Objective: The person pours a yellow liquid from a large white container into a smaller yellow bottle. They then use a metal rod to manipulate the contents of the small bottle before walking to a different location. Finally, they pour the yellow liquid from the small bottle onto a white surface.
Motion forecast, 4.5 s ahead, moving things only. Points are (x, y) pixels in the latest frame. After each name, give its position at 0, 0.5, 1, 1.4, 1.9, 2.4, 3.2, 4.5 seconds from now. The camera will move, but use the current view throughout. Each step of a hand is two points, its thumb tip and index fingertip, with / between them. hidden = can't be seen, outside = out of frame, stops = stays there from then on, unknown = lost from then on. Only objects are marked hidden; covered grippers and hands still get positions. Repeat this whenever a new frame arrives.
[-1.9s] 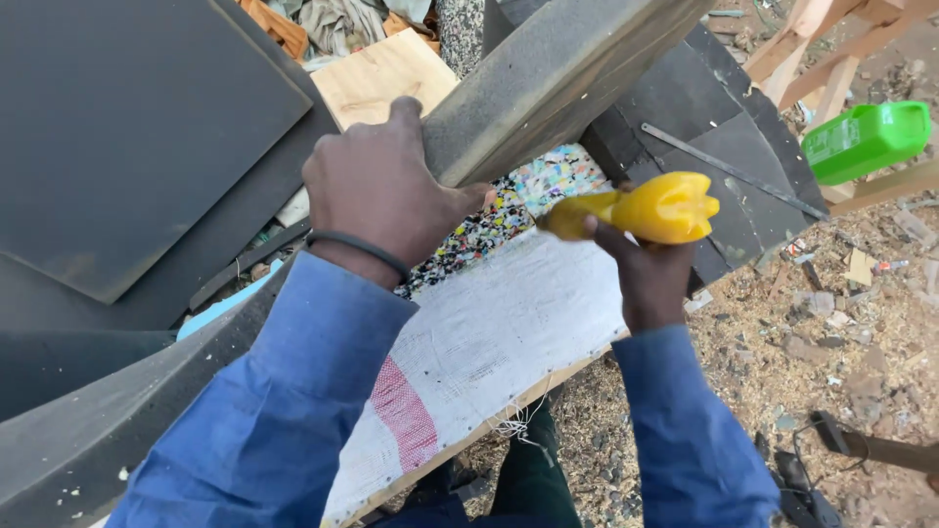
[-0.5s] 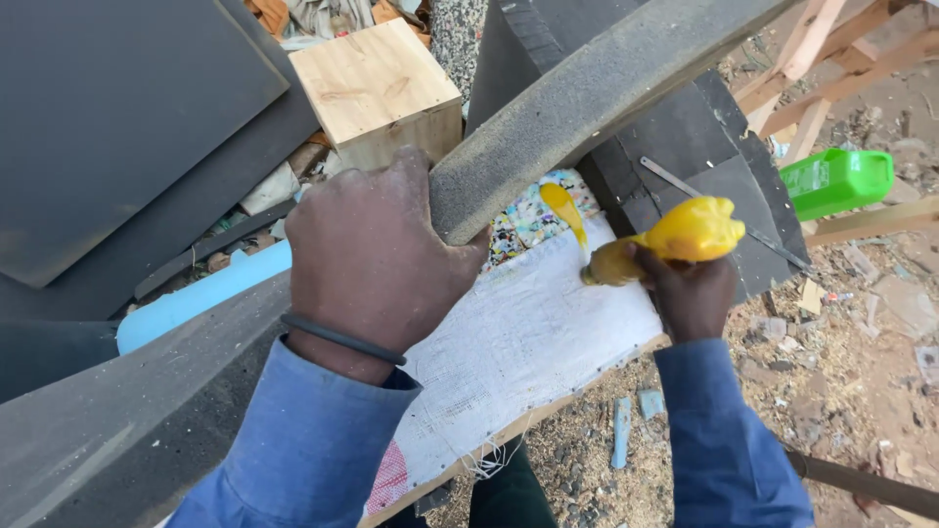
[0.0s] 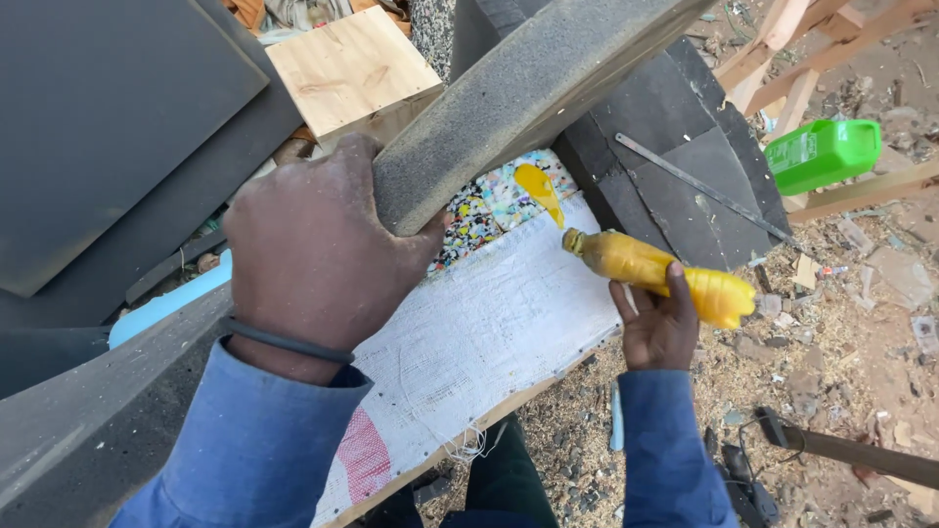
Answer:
yellow plastic glue bottle: (660, 274) (650, 285) (629, 307) (630, 297) (652, 270) (633, 276) (581, 285) (532, 247)
small yellow bottle cap: (572, 241) (616, 242) (535, 295) (556, 302) (578, 275) (552, 270) (512, 263) hidden
long thick dark grey foam sheet: (359, 213) (353, 217) (292, 265) stops
left hand: (451, 219)/(374, 177) (443, 225)/(377, 150) (462, 432)/(435, 397) (384, 436)/(317, 381) (387, 437)/(318, 380) (384, 438)/(317, 381) (375, 426)/(322, 382) (284, 432)/(280, 438)
right hand: (674, 270)/(672, 265) (697, 305)/(649, 273) (599, 304)/(627, 284) (587, 307)/(613, 272) (612, 274)/(643, 250) (602, 285)/(630, 258) (615, 291)/(593, 284) (502, 243)/(525, 236)

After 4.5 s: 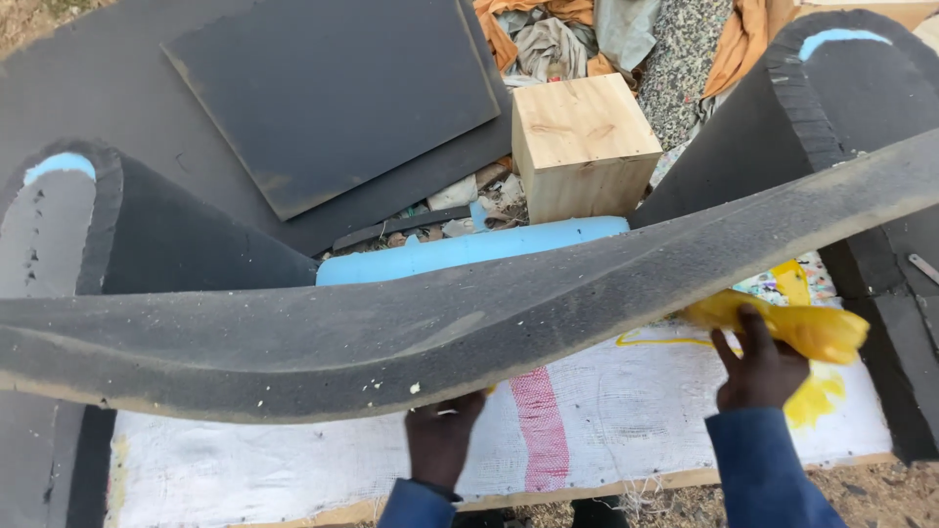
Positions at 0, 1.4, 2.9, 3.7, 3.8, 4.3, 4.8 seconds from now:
yellow plastic glue bottle: (775, 323) (692, 480) (366, 361) (167, 389) (193, 437) (175, 523) outside
small yellow bottle cap: hidden (375, 451) (148, 527) (113, 448) (112, 453) (118, 457) (172, 453)
left hand: (488, 392)/(481, 396) (376, 457)/(365, 465) outside (41, 479)/(47, 477) (37, 482)/(43, 479) (48, 486)/(53, 483) (109, 480)/(114, 475)
right hand: (743, 308)/(764, 311) (680, 474)/(696, 460) (346, 359)/(370, 353) (142, 398)/(189, 387) (170, 441)/(208, 429) (155, 526)/(211, 504) outside

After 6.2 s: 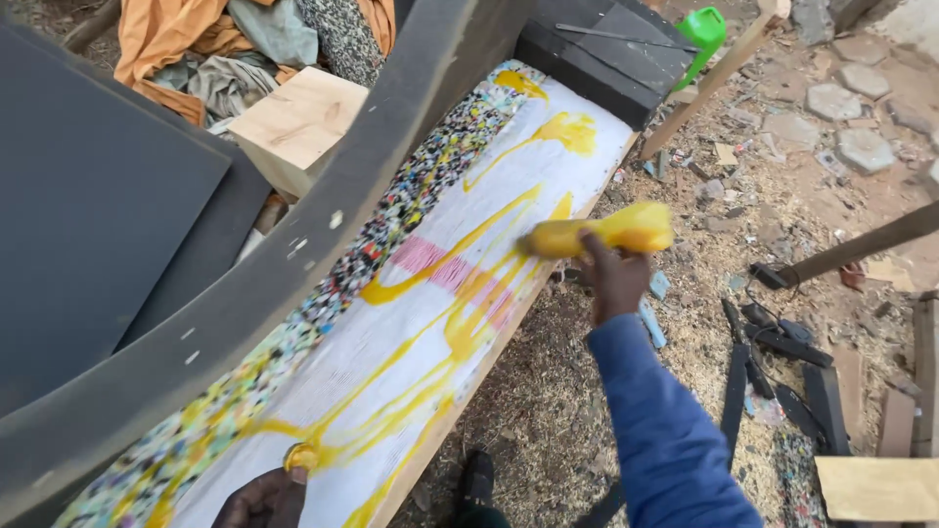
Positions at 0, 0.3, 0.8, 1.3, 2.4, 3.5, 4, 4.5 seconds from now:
yellow plastic glue bottle: (599, 233) (690, 136) (596, 148) (598, 147) (642, 112) (758, 169) outside outside
small yellow bottle cap: (301, 458) (399, 381) (461, 291) (498, 154) (607, 60) (744, 171) (924, 227) outside
left hand: (302, 470)/(291, 479) (401, 392)/(395, 400) (464, 297)/(455, 307) (498, 163)/(491, 165) (610, 68)/(604, 71) (653, 119)/(619, 51) (902, 169)/(870, 110) outside
right hand: (585, 232)/(605, 225) (676, 130)/(707, 138) (590, 147)/(599, 147) (626, 132)/(604, 148) (673, 96)/(645, 110) (792, 158)/(742, 164) outside outside

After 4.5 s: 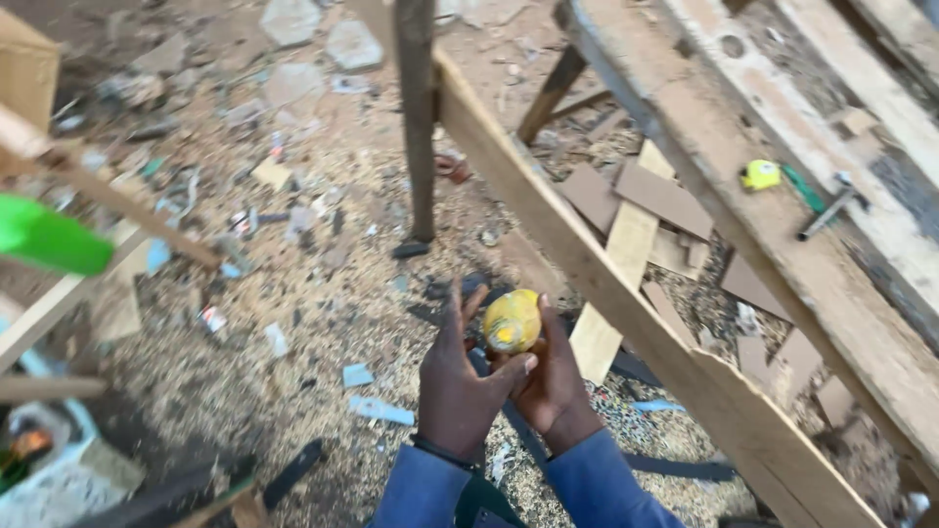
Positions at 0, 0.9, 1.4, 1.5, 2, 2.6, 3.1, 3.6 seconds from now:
yellow plastic glue bottle: (511, 323) (802, 193) (812, 176) (814, 173) (842, 143) hidden hidden hidden
small yellow bottle cap: (505, 336) (866, 142) (834, 146) (834, 141) (859, 113) hidden hidden hidden
left hand: (529, 361)/(451, 273) (817, 132)/(755, 75) (713, 174)/(728, 144) (713, 182)/(727, 149) (688, 194)/(649, 153) (255, 296)/(268, 304) outside outside
right hand: (542, 298)/(501, 306) (756, 205)/(771, 220) (791, 177)/(805, 200) (800, 177)/(822, 192) (835, 141)/(871, 148) (508, 130)/(444, 170) outside outside

